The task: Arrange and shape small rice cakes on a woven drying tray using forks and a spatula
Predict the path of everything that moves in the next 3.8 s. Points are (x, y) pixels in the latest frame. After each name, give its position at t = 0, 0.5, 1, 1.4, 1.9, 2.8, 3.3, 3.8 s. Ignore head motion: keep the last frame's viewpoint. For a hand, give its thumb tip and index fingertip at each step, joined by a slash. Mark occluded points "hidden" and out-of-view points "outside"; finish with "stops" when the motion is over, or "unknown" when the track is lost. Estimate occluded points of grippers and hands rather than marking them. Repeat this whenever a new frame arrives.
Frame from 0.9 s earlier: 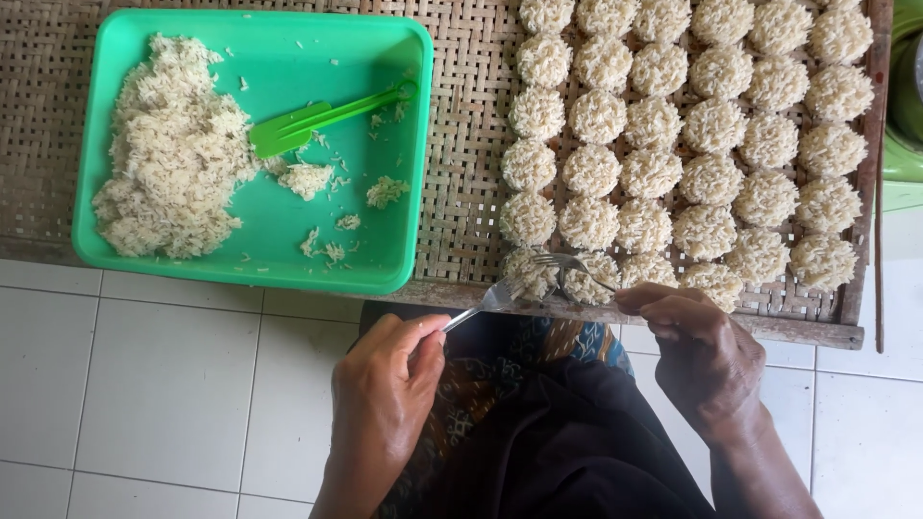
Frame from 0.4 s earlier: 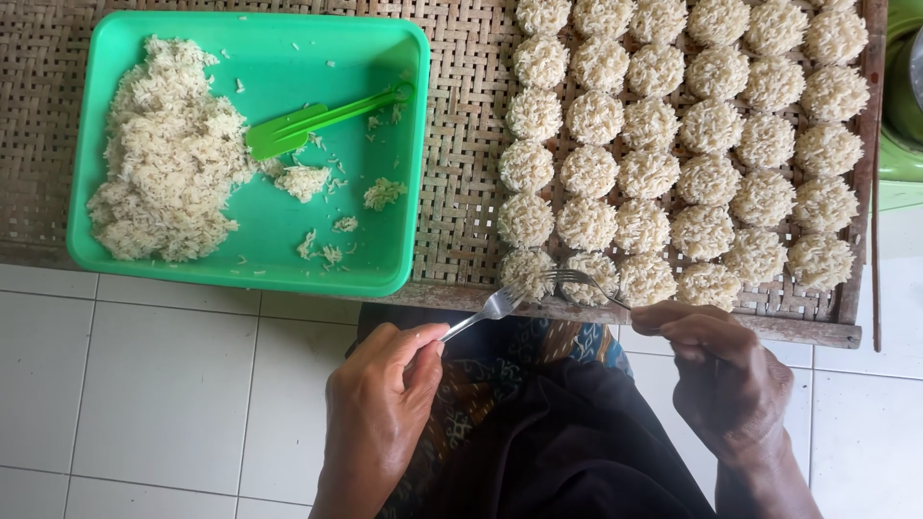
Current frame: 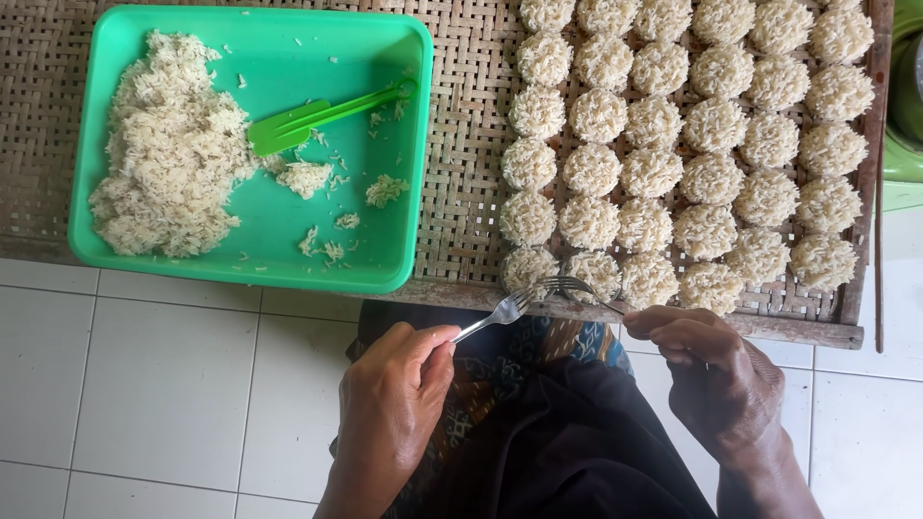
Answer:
silver metal fork: (490, 319) (480, 319) (481, 311) (485, 324) (476, 319) (484, 323) (469, 315) (479, 312)
silver metal fork: (598, 298) (591, 274) (587, 276) (611, 301) (596, 303) (572, 291) (600, 304) (613, 298)
left hand: (445, 352)/(449, 335) (435, 354)/(441, 334) (438, 348)/(444, 326) (434, 355)/(440, 335) (431, 356)/(437, 336) (436, 356)/(442, 337) (422, 354)/(429, 331) (438, 347)/(443, 328)
right hand: (659, 333)/(674, 334) (649, 310)/(664, 313) (647, 316)/(663, 315) (692, 329)/(705, 329) (664, 321)/(677, 315) (645, 318)/(657, 311) (686, 334)/(697, 332) (675, 319)/(691, 315)

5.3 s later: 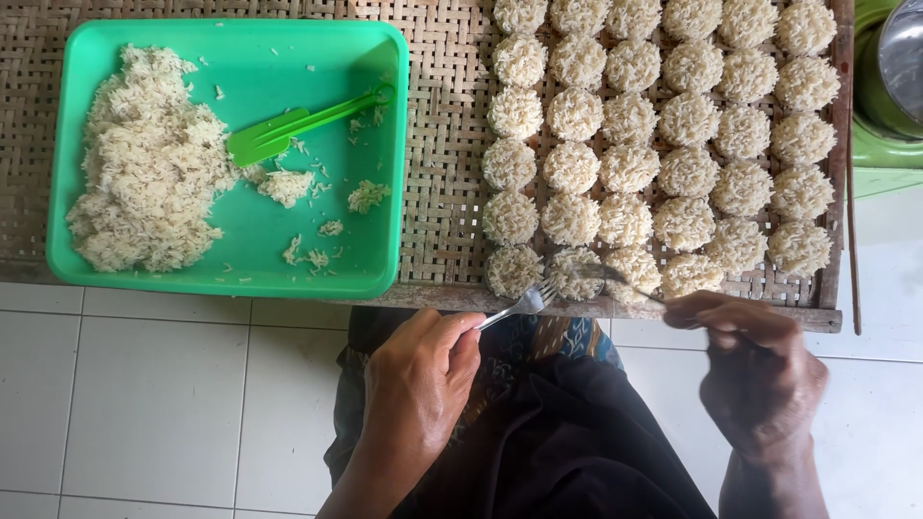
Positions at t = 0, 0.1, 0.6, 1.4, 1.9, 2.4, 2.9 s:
silver metal fork: (512, 308) (512, 309) (525, 297) (543, 312) (475, 308) (473, 300) (466, 296)
silver metal fork: (633, 287) (640, 281) (632, 271) (649, 297) (589, 277) (583, 262) (574, 266)
left hand: (471, 339)/(475, 318) (474, 336)/(479, 317) (485, 325)/(490, 308) (501, 336)/(507, 319) (435, 339)/(438, 319) (432, 336)/(436, 315) (428, 330)/(430, 311)
right hand: (697, 326)/(712, 322) (704, 319)/(721, 318) (693, 319)/(715, 316) (718, 331)/(735, 332) (649, 310)/(661, 309) (643, 308)/(657, 308) (639, 311)/(654, 317)

